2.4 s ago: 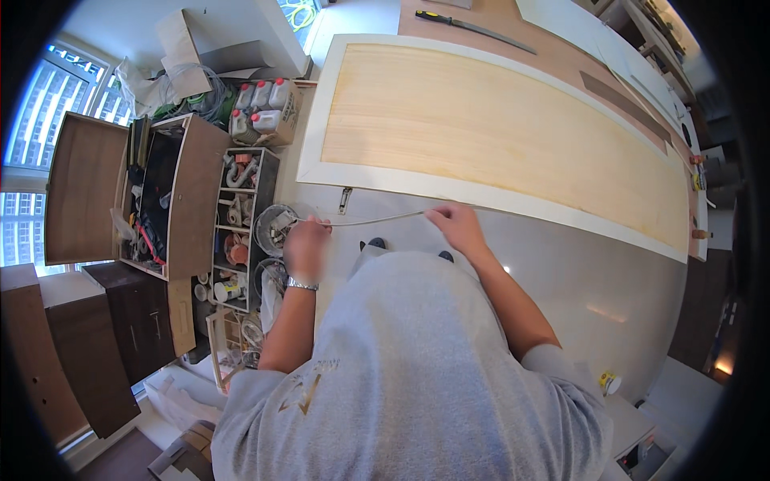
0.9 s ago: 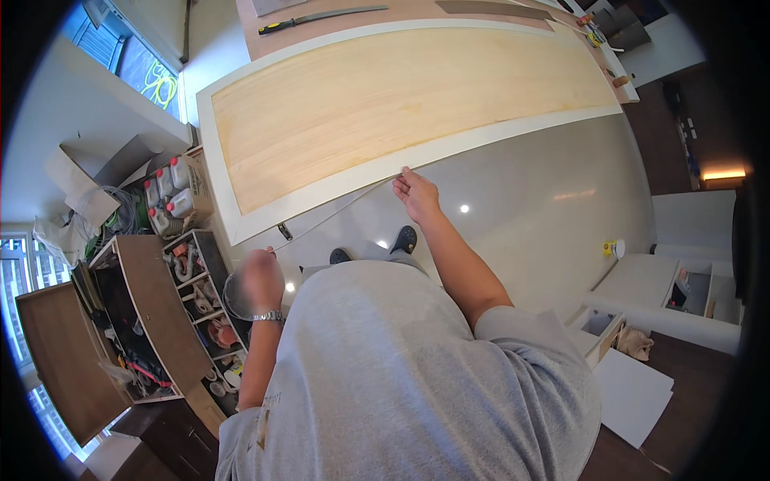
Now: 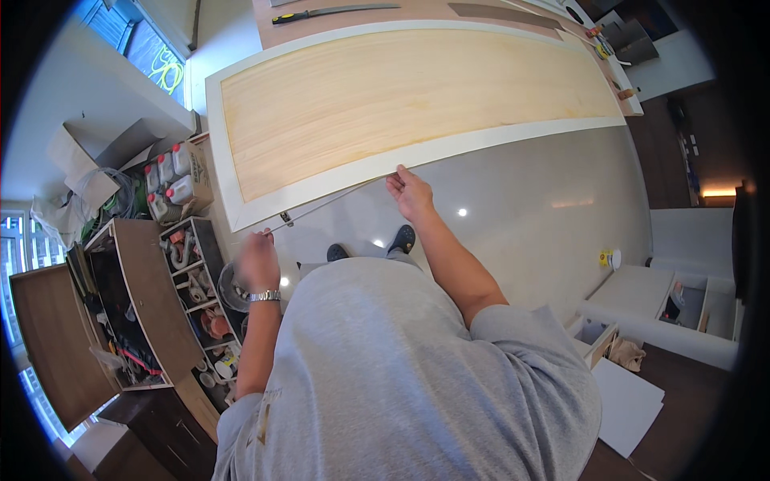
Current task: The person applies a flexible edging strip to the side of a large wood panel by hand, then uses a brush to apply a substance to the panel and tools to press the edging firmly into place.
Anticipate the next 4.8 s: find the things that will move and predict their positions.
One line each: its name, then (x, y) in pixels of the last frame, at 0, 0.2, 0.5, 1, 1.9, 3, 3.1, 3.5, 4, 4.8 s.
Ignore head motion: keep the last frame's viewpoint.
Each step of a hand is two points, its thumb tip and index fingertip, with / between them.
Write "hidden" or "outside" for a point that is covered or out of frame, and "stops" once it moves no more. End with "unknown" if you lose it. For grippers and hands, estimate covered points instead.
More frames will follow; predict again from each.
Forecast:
thin flexible edging strip: (331, 202) (329, 199) (325, 198) (312, 203) (286, 212) (277, 215) (276, 214) (271, 216) (252, 222) (355, 186)
left hand: (251, 235)/(255, 235) (251, 231)/(255, 232) (252, 230)/(253, 230) (253, 226)/(254, 230) (254, 221)/(255, 225) (256, 217)/(259, 220) (257, 217)/(259, 219) (251, 219)/(255, 219) (234, 236)/(245, 227) (330, 217)/(327, 202)
right hand: (400, 168)/(397, 171) (392, 170)/(390, 173) (390, 171)/(388, 174) (367, 180)/(368, 180) (317, 196)/(318, 193) (293, 205)/(293, 204) (292, 205)/(293, 203) (291, 229)/(289, 216) (251, 228)/(242, 218) (391, 176)/(375, 172)

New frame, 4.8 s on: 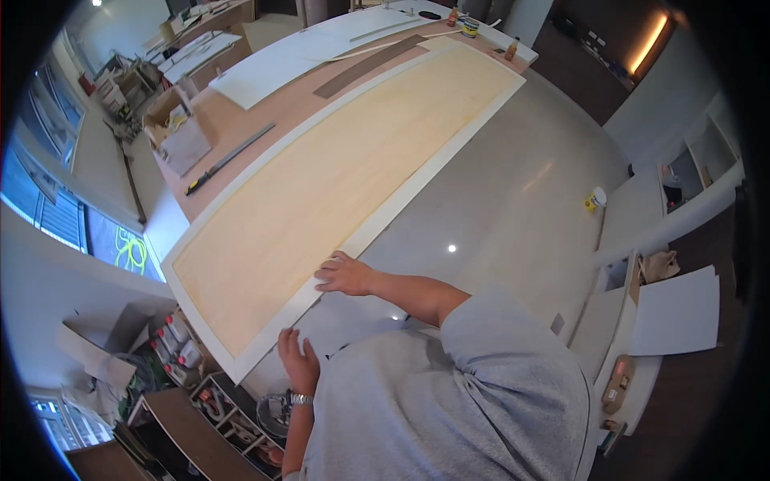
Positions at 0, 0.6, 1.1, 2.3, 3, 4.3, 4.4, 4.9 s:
left hand: (303, 342)/(293, 332) (362, 251)/(352, 232) (431, 179)/(431, 156) (542, 126)/(538, 127) (568, 82)/(567, 85) (530, 42)/(530, 43) (522, 37)/(522, 39) (492, 21)/(492, 23)
right hand: (334, 285)/(321, 289) (468, 230)/(466, 223) (532, 200)/(533, 201) (578, 155)/(577, 159) (592, 191)/(594, 193) (557, 86)/(559, 86) (534, 62)/(535, 62) (501, 41)/(500, 42)

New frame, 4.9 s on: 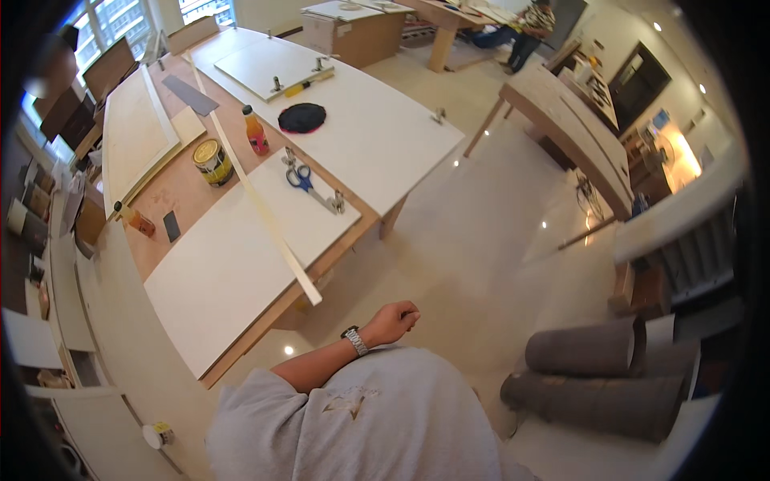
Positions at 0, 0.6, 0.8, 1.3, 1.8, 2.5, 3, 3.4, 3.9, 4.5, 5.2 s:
yellow-handled chisel-like tool: (303, 85) (303, 85) (303, 85) (312, 88) (320, 98) (340, 281) (239, 412) outside (118, 436) (83, 307) (106, 240)
left hand: (417, 315)/(415, 318) (405, 206)/(401, 211) (404, 177)/(391, 168) (398, 182)/(373, 169) (397, 174)/(378, 172) (366, 312)/(343, 311) (254, 415)/(242, 412) outside (115, 437)/(116, 433) (82, 306)/(84, 304) (114, 235)/(117, 236)
right hand: (455, 392)/(456, 392) (439, 166)/(440, 162) (394, 132)/(393, 128) (322, 96)/(317, 83) (332, 96)/(332, 97) (341, 247)/(334, 248) (199, 372)/(197, 369) (165, 426)/(168, 422) (130, 391)/(132, 388) (115, 260)/(119, 259) (130, 198)/(137, 185)

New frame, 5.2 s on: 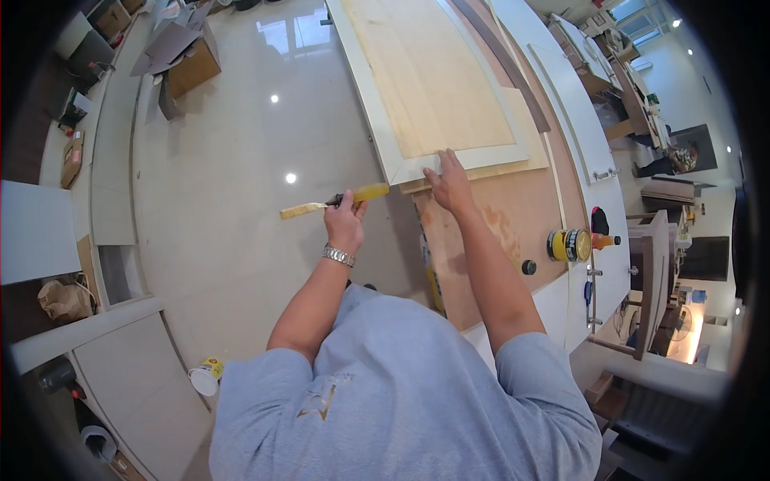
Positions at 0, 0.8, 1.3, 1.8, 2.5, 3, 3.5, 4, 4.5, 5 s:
yellow-handled chisel-like tool: (338, 200) (323, 166) (317, 145) (307, 122) (351, 177) (366, 162) (357, 135) (363, 151) (379, 208) (372, 163)
left hand: (347, 192)/(350, 195) (326, 159)/(331, 159) (330, 136)/(336, 137) (312, 119)/(320, 121) (357, 174)/(355, 159) (366, 153)/(363, 142) (357, 127)/(359, 117) (358, 134)/(356, 122) (377, 208)/(374, 195) (369, 157)/(366, 149)
right hand: (429, 168)/(444, 152) (411, 175)/(429, 156) (412, 176)/(429, 158) (391, 152)/(406, 134) (381, 129)/(386, 126) (398, 143)/(421, 118) unknown

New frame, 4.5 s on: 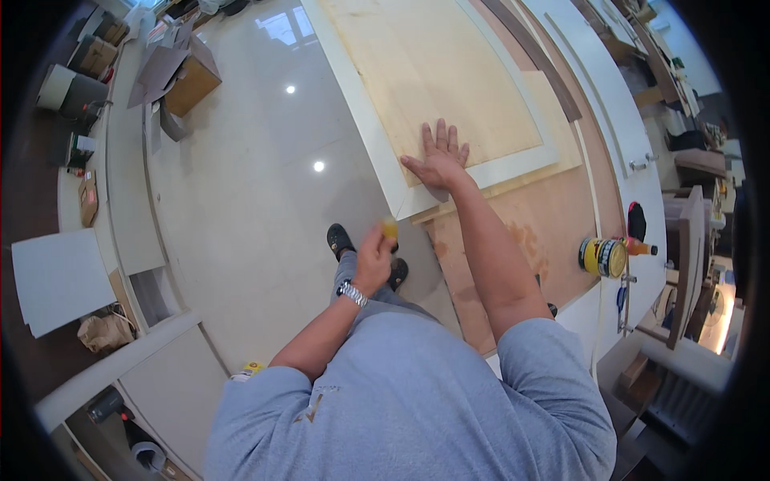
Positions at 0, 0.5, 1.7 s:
yellow-handled chisel-like tool: (391, 237) (380, 186) hidden
left hand: (389, 238)/(385, 222) (375, 179)/(373, 169) (363, 272)/(371, 263)

